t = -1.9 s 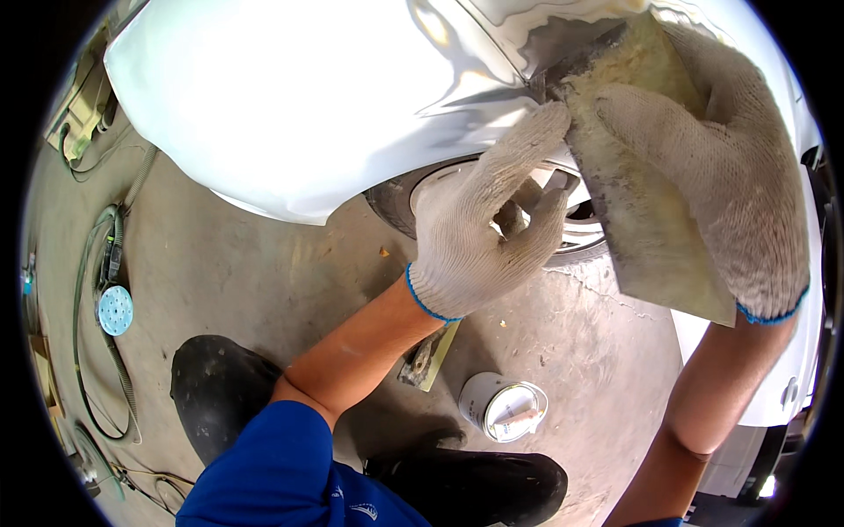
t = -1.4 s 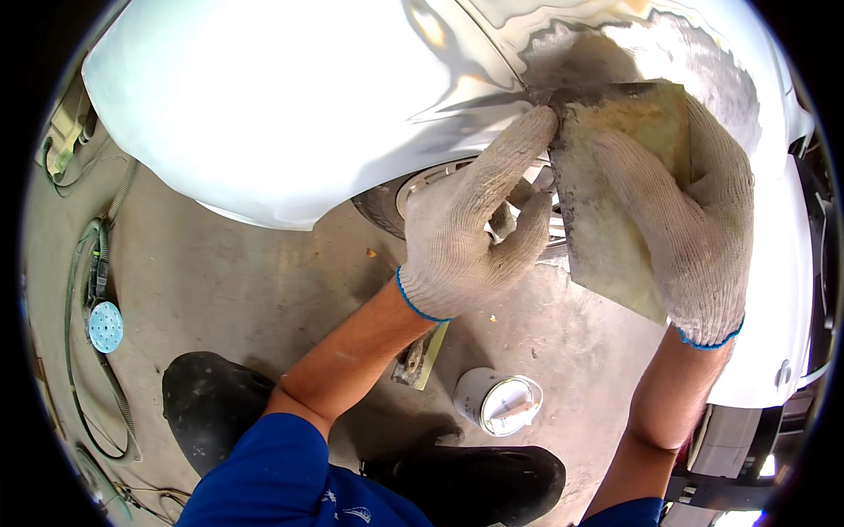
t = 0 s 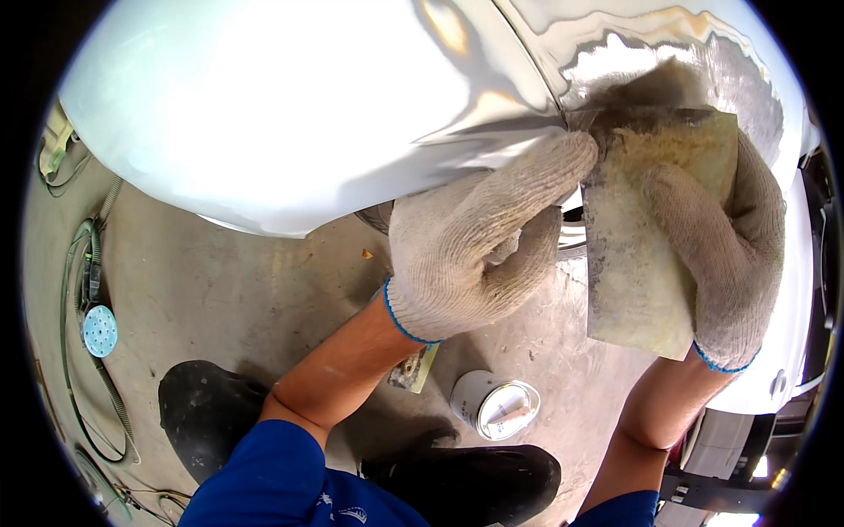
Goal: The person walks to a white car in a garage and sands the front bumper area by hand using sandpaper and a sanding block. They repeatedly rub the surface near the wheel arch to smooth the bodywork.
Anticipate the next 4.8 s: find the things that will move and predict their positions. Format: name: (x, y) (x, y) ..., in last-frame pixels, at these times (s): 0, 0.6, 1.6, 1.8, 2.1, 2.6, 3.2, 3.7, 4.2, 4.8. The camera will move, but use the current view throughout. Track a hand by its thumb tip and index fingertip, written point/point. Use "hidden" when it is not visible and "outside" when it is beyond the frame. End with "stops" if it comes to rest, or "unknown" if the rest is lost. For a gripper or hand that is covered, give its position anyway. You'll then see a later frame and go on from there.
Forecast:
yellow-green flat scraper sheet: (653, 227) (651, 229) (651, 228) (636, 212) (646, 207) (652, 256) (583, 244) (572, 240) (579, 231) (582, 221)
left hand: (528, 217)/(560, 144) (514, 215)/(553, 146) (512, 211)/(537, 142) (528, 204)/(545, 126) (532, 206)/(550, 114) (539, 229)/(553, 129) (540, 197)/(536, 164) (531, 179)/(508, 161) (507, 199)/(511, 141) (495, 200)/(490, 140)
right hand: (658, 171)/(653, 119) (661, 176)/(685, 122) (657, 189)/(690, 145) (645, 187)/(675, 135) (676, 190)/(692, 150) (680, 240)/(685, 202) (599, 224)/(604, 179) (590, 212)/(598, 167) (568, 228)/(591, 169) (579, 231)/(574, 167)

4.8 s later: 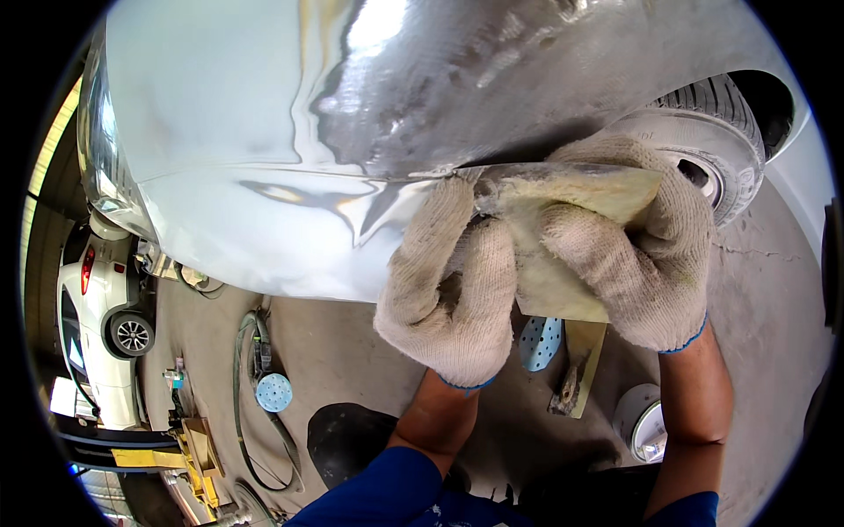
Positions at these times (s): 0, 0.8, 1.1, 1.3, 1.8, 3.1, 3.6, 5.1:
yellow-green flat scraper sheet: (564, 235) (552, 239) (562, 241) (546, 241) (566, 243) (541, 246) (564, 251) (572, 238)
left hand: (498, 238)/(449, 191) (494, 241)/(444, 187) (492, 239)/(449, 188) (487, 238)/(443, 186) (499, 236)/(454, 185) (485, 235)/(432, 180) (486, 233)/(452, 183) (486, 242)/(453, 176)
right hand: (554, 253)/(537, 172) (539, 250)/(534, 161) (545, 243)/(540, 162) (536, 239)/(533, 159) (550, 237)/(549, 157) (530, 239)/(523, 157) (546, 250)/(543, 151) (556, 249)/(550, 143)

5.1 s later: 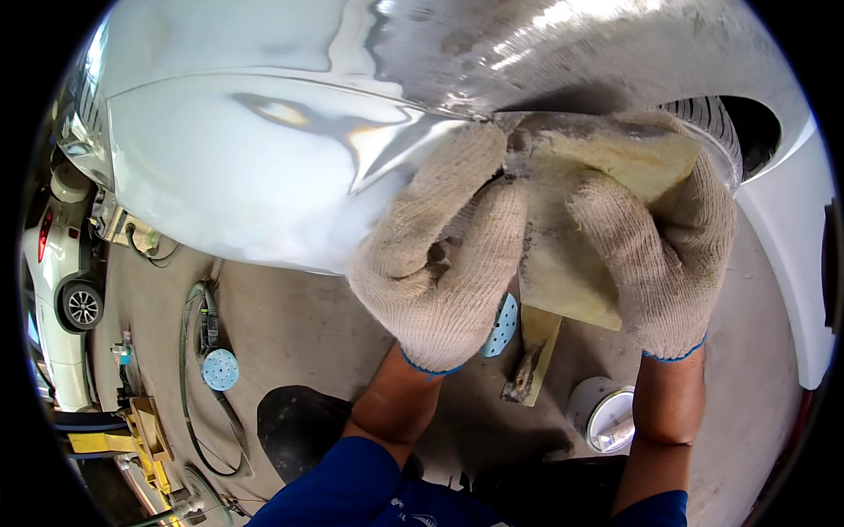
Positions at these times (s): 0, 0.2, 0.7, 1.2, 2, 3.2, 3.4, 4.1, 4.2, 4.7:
yellow-green flat scraper sheet: (591, 211) (587, 211) (590, 210) (586, 210) (570, 203) (600, 216) (606, 218) (599, 223) (595, 222) (588, 222)
left hand: (487, 210)/(470, 134) (491, 212)/(472, 139) (485, 205)/(475, 139) (490, 213)/(466, 135) (468, 207)/(435, 133) (507, 217)/(483, 157) (508, 219)/(487, 157) (508, 219)/(487, 169) (509, 218)/(488, 167) (502, 214)/(485, 165)
right hand: (572, 220)/(581, 117) (573, 223)/(587, 122) (576, 226)/(591, 126) (569, 224)/(581, 122) (549, 207)/(559, 115) (584, 202)/(581, 123) (589, 197)/(588, 123) (585, 192)/(575, 133) (588, 184)/(569, 131) (582, 191)/(569, 136)

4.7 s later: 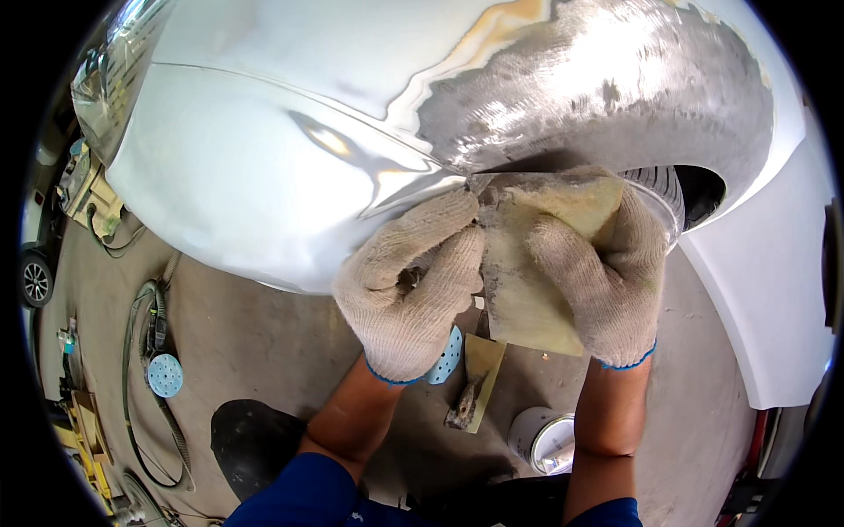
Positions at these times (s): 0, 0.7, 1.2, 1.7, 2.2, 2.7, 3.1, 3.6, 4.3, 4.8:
yellow-green flat scraper sheet: (543, 257) (551, 258) (549, 258) (547, 249) (549, 253) (547, 253) (551, 256) (554, 258) (545, 254) (571, 264)
left hand: (473, 247)/(464, 206) (478, 249)/(466, 205) (471, 246)/(463, 202) (457, 237)/(448, 189) (459, 242)/(459, 198) (460, 239)/(459, 194) (459, 238)/(459, 197) (462, 236)/(461, 193) (458, 232)/(456, 191) (452, 234)/(445, 184)
right hand: (541, 233)/(535, 190) (546, 235)/(542, 189) (538, 247)/(547, 181) (538, 232)/(538, 172) (542, 235)/(544, 176) (544, 229)/(542, 170) (541, 229)/(540, 169) (546, 232)/(550, 174) (542, 228)/(548, 161) (572, 229)/(566, 177)

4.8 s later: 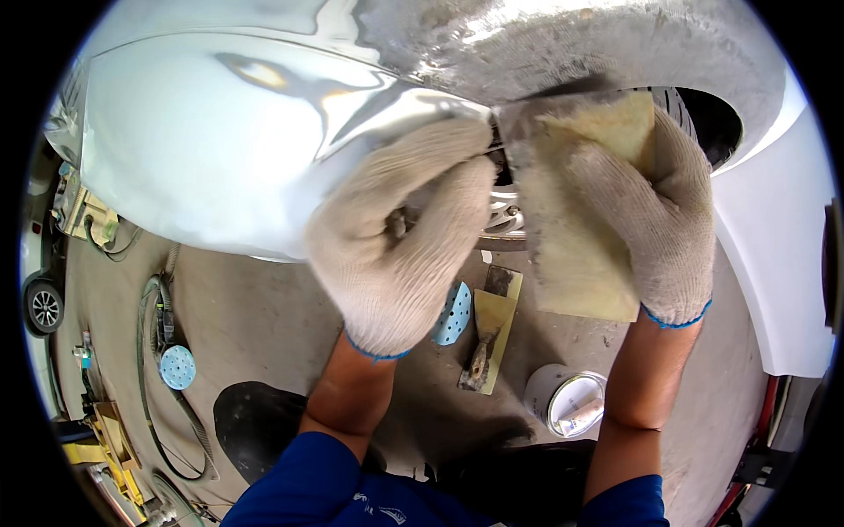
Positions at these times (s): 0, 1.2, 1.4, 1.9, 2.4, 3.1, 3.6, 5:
yellow-green flat scraper sheet: (580, 202) (606, 272) (608, 252) (619, 166) (585, 113) (599, 149) (590, 131) (575, 92)
left hand: (432, 173)/(417, 114) (506, 195)/(523, 181) (549, 226)/(546, 202) (430, 134)/(480, 117) (462, 135)/(475, 102) (469, 139)/(483, 169) (482, 151)/(489, 146) (485, 150)/(501, 130)
right hand: (578, 157)/(565, 101) (601, 268)/(585, 218) (602, 237)/(581, 194) (615, 184)/(617, 106) (568, 163)/(552, 101) (606, 156)/(579, 118) (594, 149)/(556, 90) (580, 134)/(543, 70)

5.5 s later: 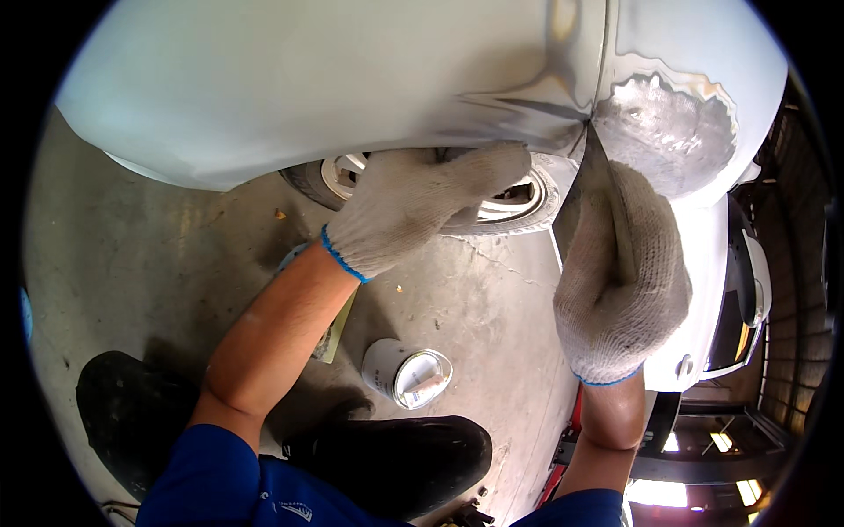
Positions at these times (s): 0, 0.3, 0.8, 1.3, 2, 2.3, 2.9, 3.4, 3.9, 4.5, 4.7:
yellow-green flat scraper sheet: (601, 195) (559, 225) (483, 273) (533, 268) (613, 197) (626, 201) (613, 211) (639, 202) (619, 199) (494, 285) (439, 311)
left hand: (519, 165)/(506, 153) (502, 175)/(491, 170) (535, 160)/(530, 144) (535, 197)/(532, 184) (559, 187)/(541, 157) (590, 201)/(562, 165) (576, 203)/(561, 170) (583, 199)/(557, 157) (543, 206)/(537, 151) (540, 188)/(534, 150) (509, 194)/(500, 184)
right hand: (597, 205)/(607, 175) (557, 216)/(559, 202) (487, 279)/(486, 266) (531, 266)/(536, 248) (601, 210)/(618, 183) (608, 209)/(617, 181) (604, 200)/(603, 180) (606, 206)/(626, 171) (592, 189)/(610, 151) (498, 291)/(500, 286) (437, 310)/(433, 304)

